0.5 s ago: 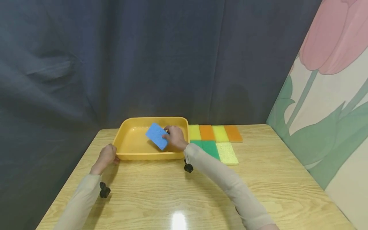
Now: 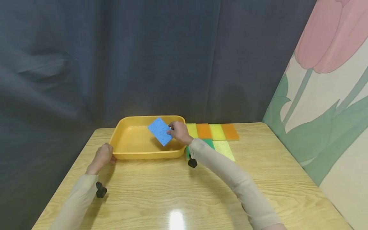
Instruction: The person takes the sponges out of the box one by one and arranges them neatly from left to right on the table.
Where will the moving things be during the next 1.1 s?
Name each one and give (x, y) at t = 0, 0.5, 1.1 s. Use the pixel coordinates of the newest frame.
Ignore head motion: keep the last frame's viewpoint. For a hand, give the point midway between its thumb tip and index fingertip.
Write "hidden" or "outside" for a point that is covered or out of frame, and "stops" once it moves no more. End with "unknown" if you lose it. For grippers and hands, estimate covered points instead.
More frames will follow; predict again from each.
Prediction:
blue sponge: (160, 132) (170, 123) (185, 122)
right hand: (171, 129) (181, 123) (197, 124)

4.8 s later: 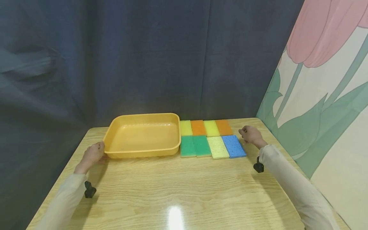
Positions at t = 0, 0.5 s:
right hand: (244, 133) (243, 124)

